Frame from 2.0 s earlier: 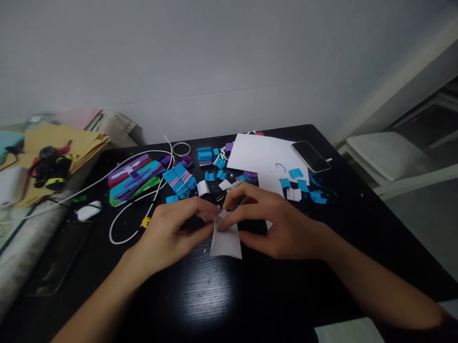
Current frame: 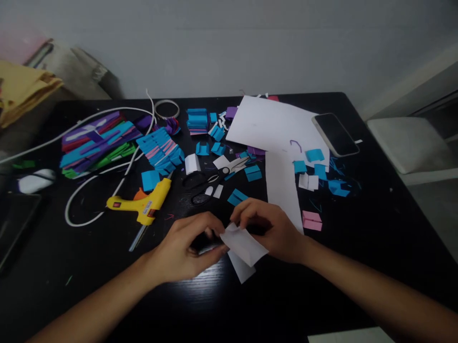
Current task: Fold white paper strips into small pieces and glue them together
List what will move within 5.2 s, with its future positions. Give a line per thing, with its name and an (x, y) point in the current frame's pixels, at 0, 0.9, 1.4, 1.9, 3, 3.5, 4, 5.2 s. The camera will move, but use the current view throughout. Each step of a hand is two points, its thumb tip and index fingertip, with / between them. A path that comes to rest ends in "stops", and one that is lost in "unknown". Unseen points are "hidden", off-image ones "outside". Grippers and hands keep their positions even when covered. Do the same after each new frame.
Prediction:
folded white paper strip: (243, 250) (227, 267) (227, 263) (228, 259) (223, 277) (225, 273) (224, 273) (218, 290)
left hand: (223, 245)/(223, 237) (221, 252)/(221, 244) (218, 244)/(219, 241) (217, 239)/(218, 236) (221, 251)/(223, 253) (219, 250)/(221, 253) (222, 253)/(222, 255) (217, 265)/(217, 266)
right hand: (236, 239)/(243, 232) (222, 253)/(223, 250) (226, 249)/(223, 242) (227, 241)/(223, 239) (225, 255)/(217, 253) (225, 254)/(220, 248) (224, 254)/(218, 247) (222, 263)/(214, 259)

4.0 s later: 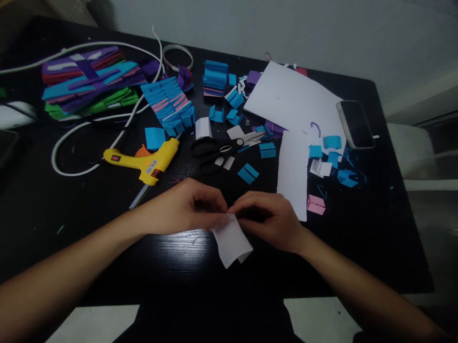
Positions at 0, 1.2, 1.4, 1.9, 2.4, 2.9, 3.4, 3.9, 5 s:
folded white paper strip: (231, 239) (223, 254) (224, 251) (226, 238) (232, 225) (234, 221) (241, 214) (240, 213) (237, 196)
left hand: (230, 220)/(229, 222) (223, 231)/(222, 232) (227, 229)/(224, 231) (219, 210)/(225, 216) (219, 212)/(225, 211) (225, 209)/(224, 209) (224, 201)/(232, 200) (225, 207)/(232, 209) (233, 195)/(227, 201)
right hand: (232, 222)/(228, 215) (228, 231)/(222, 225) (228, 231)/(224, 225) (232, 229)/(230, 219) (238, 221)/(247, 213) (239, 225)/(250, 212) (245, 206)/(251, 181) (246, 201)/(242, 208) (241, 199)/(241, 200)

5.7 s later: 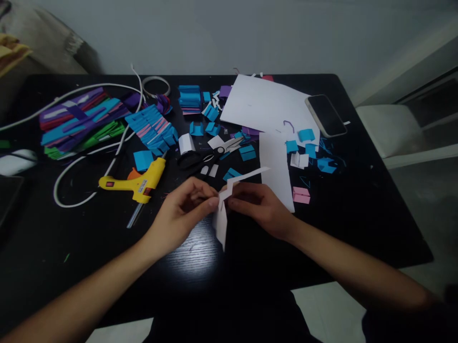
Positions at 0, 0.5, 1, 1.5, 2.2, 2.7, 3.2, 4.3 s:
folded white paper strip: (224, 202) (223, 193) (230, 211) (228, 213) (224, 212) (228, 212) (228, 213) (219, 199)
left hand: (219, 199)/(214, 198) (215, 201)/(211, 202) (216, 211)/(220, 197) (216, 208)/(219, 206) (214, 213)/(217, 205) (218, 211)/(217, 216) stops
right hand: (228, 204)/(223, 203) (225, 203)/(233, 185) (221, 216)/(225, 194) (224, 208)/(224, 203) (222, 213)/(223, 205) (227, 196)/(229, 190) (226, 197)/(228, 192) (224, 208)/(226, 197)

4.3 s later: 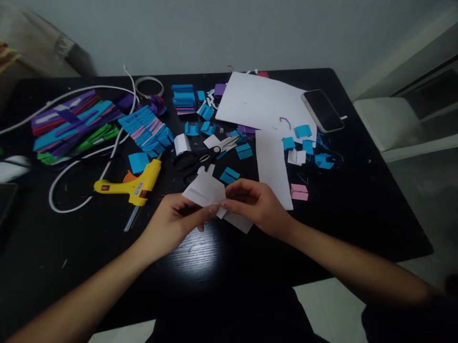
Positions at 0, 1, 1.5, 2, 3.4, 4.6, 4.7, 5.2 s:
folded white paper strip: (216, 199) (222, 213) (224, 220) (223, 221) (220, 224) stops
left hand: (218, 210)/(215, 218) (210, 201)/(214, 203) (204, 201)/(214, 191) (212, 199)/(212, 211) (205, 206)/(217, 212) (217, 209)/(217, 204) (217, 208)/(217, 203) (213, 205)/(216, 203)
right hand: (220, 209)/(223, 197) (224, 207)/(223, 202) (217, 217)/(220, 210) (215, 220)/(216, 216) (225, 205)/(222, 202) (221, 207)/(219, 201) stops

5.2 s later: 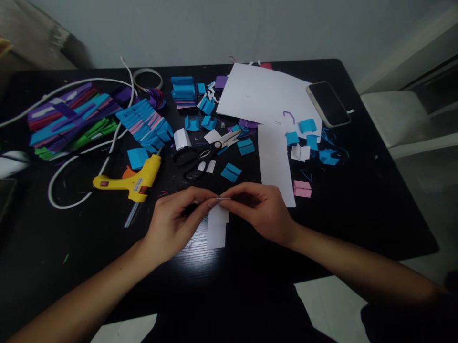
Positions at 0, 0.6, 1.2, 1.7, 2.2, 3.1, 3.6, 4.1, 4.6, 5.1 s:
folded white paper strip: (218, 220) (219, 220) (216, 223) (216, 222) (217, 221) (219, 218) (214, 209) (218, 202) (217, 197) (215, 197)
left hand: (213, 202)/(217, 200) (213, 200)/(218, 197) (215, 203)/(218, 201) (214, 202)/(215, 202) (213, 201)/(218, 200) (211, 197)/(216, 201) (210, 201)/(211, 183) (213, 200)/(209, 193) (215, 203)/(210, 191) (211, 197)/(207, 186)
right hand: (219, 205)/(219, 197) (220, 203)/(220, 198) (220, 202)/(220, 200) (220, 204)/(220, 203) (221, 204)/(221, 202) (223, 197)/(223, 197) (230, 189)/(222, 183) (227, 189)/(225, 189) (232, 178)/(228, 181) (231, 188)/(246, 151)

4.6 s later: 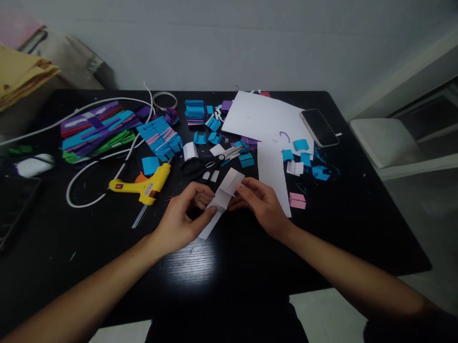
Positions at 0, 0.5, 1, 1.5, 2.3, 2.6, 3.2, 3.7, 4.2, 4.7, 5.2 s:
folded white paper strip: (220, 203) (218, 202) (221, 197) (221, 202) (221, 199) (221, 200) (218, 215) (217, 210) (224, 203) (227, 222) (220, 188)
left hand: (217, 208)/(214, 197) (214, 202)/(211, 193) (216, 204)/(213, 196) (216, 206)/(218, 199) (210, 203)/(217, 199) (217, 209)/(218, 197) (217, 215)/(224, 211) (212, 207)/(214, 208) (202, 195)/(208, 191) (212, 207)/(222, 202) (210, 204)/(206, 197)
right hand: (234, 186)/(231, 189) (232, 195)/(247, 163) (225, 203)/(234, 198) (226, 208)/(226, 198) (230, 205)/(226, 198) (225, 209)/(225, 200) (228, 214)/(226, 214) (226, 210)/(225, 206) (233, 194)/(234, 197) (229, 197)/(224, 202) (227, 204)/(233, 194)

